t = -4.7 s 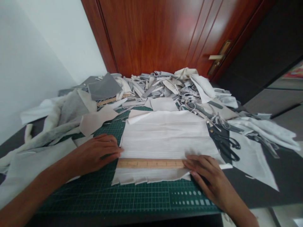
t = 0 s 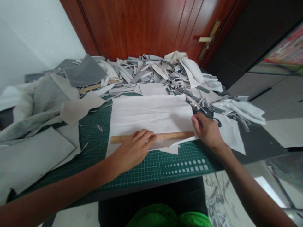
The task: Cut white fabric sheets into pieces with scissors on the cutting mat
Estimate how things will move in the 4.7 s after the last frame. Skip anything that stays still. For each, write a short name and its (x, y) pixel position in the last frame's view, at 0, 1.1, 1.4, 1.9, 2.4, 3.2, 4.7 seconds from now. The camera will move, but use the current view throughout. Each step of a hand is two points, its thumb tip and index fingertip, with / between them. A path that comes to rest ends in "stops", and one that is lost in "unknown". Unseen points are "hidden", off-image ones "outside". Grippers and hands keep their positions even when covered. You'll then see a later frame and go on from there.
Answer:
large white fabric sheet: (151, 120) (151, 92) (147, 94) (121, 31) (137, 84) (151, 135) (142, 125)
wooden ruler: (154, 137) hidden hidden hidden hidden (141, 149) (139, 142)
pink tailor's chalk: (193, 119) (155, 132) (143, 135) hidden hidden (165, 148) (145, 139)
cream fabric pieces: (170, 149) (149, 130) (152, 133) (231, 114) (217, 110) (219, 112) (219, 112)
left hand: (149, 148)/(158, 139) (132, 81)/(130, 88) (122, 76)/(121, 84) (115, 82)/(115, 81) unknown
right hand: (193, 120)/(193, 123) (136, 131)/(135, 130) (141, 140)/(143, 136) (236, 79)/(228, 83) (220, 93)/(218, 100) (165, 151)/(165, 149) (145, 140)/(152, 144)

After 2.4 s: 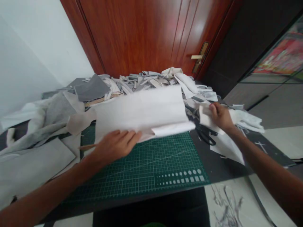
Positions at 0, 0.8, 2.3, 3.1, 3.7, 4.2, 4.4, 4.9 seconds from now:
large white fabric sheet: (131, 99) (146, 144) (139, 135) stops
wooden ruler: hidden (137, 159) (135, 151) (135, 152) (140, 151) (144, 149) (134, 153) (134, 153)
pink tailor's chalk: hidden (161, 157) (140, 148) (115, 158) (121, 151) (125, 145) (127, 143) (128, 143)
right hand: (210, 103)/(210, 109) (159, 160)/(161, 158) (140, 149)/(147, 153) (114, 160)/(116, 159) (92, 168)/(98, 167) (104, 158)/(108, 159) (125, 145)/(131, 150) (128, 143)/(135, 150)

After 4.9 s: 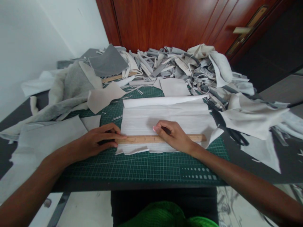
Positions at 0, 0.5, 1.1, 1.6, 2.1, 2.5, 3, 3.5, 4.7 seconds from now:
wooden ruler: (159, 139) (158, 138) (169, 136) stops
left hand: (116, 143)/(124, 141) (116, 140)/(127, 140) (119, 139)/(122, 141) (117, 139)/(121, 141) (117, 138)/(122, 140) (119, 140)/(121, 142) (119, 140)/(123, 141) (118, 139)/(122, 141) (165, 139)/(166, 140)
right hand: (155, 128)/(161, 136) (154, 132)/(161, 139) (126, 147)/(125, 144) (118, 145)/(120, 146) (121, 145)/(122, 145) (128, 144)/(126, 143) (140, 145)/(141, 146) (152, 144)/(153, 146) (169, 142)/(170, 143)

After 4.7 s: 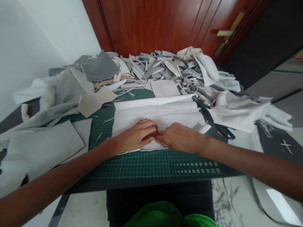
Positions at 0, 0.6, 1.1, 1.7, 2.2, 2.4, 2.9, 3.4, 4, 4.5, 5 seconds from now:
wooden ruler: (157, 134) (157, 134) (157, 134) (157, 134) (162, 134) (183, 132) (152, 136) (160, 134) (167, 133) (174, 132) (176, 133)
pink tailor's chalk: hidden hidden hidden hidden (208, 143) (214, 144) (212, 140) stops
left hand: (155, 137)/(156, 139) (155, 138)/(156, 142) (155, 138)/(156, 141) (154, 137)/(156, 141) (162, 134)/(157, 137) (181, 131)/(178, 133) (185, 136)/(194, 132) (192, 136)/(201, 133) (201, 135)/(208, 132) (208, 134)/(212, 135) (196, 140)/(205, 133)
right hand: (158, 141)/(160, 142) (166, 142)/(167, 142) (176, 143)/(178, 142) (192, 140)/(192, 140) (212, 144)/(208, 145) (218, 146)/(213, 147) (216, 141)/(212, 143) (215, 141)/(214, 143) (217, 142)/(216, 145) (216, 143)/(214, 145) (217, 142)/(213, 144)

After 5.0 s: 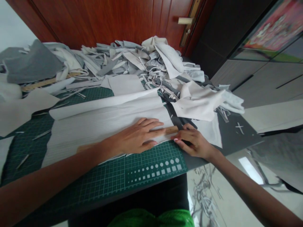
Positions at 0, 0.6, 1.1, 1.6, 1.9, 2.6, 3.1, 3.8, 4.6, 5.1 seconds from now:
large white fabric sheet: (111, 124) (111, 124) (111, 124) (111, 124) (111, 124) (111, 124) (111, 124) (111, 124) (103, 136) (102, 139)
wooden ruler: (133, 140) (82, 152) (82, 152) (82, 152) (82, 152) (161, 133) (87, 145) (35, 139) (33, 133) (33, 133)
black tailor's scissors: (177, 119) (177, 119) (177, 119) (177, 119) (177, 119) (177, 119) (177, 119) (177, 119) (188, 123) (198, 140)
pink tailor's chalk: (175, 139) hidden hidden hidden hidden (174, 117) (137, 140) stops
left hand: (157, 143)/(167, 133) (156, 144)/(160, 135) (152, 142)/(159, 135) (150, 143)/(159, 136) (149, 142)/(161, 133) (155, 138)/(162, 133) (111, 140)/(116, 137) outside/(9, 144) (143, 158)/(146, 158) (156, 172)/(159, 172)
right hand: (177, 142)/(174, 144) (162, 136)/(161, 138) (158, 138)/(158, 139) (163, 137)/(161, 137) (174, 132)/(166, 132) (175, 119)/(180, 121) (186, 118)/(188, 118) (190, 124)/(195, 118) (193, 125)/(197, 123) unknown

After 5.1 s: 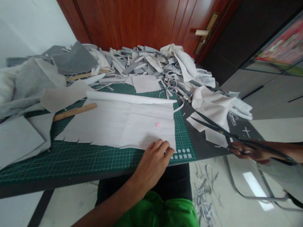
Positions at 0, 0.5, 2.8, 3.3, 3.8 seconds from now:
black tailor's scissors: (209, 135) (213, 148) hidden hidden (189, 147)
left hand: (169, 155)/(172, 155) (167, 159)/(173, 155) (172, 161)/(175, 156) stops

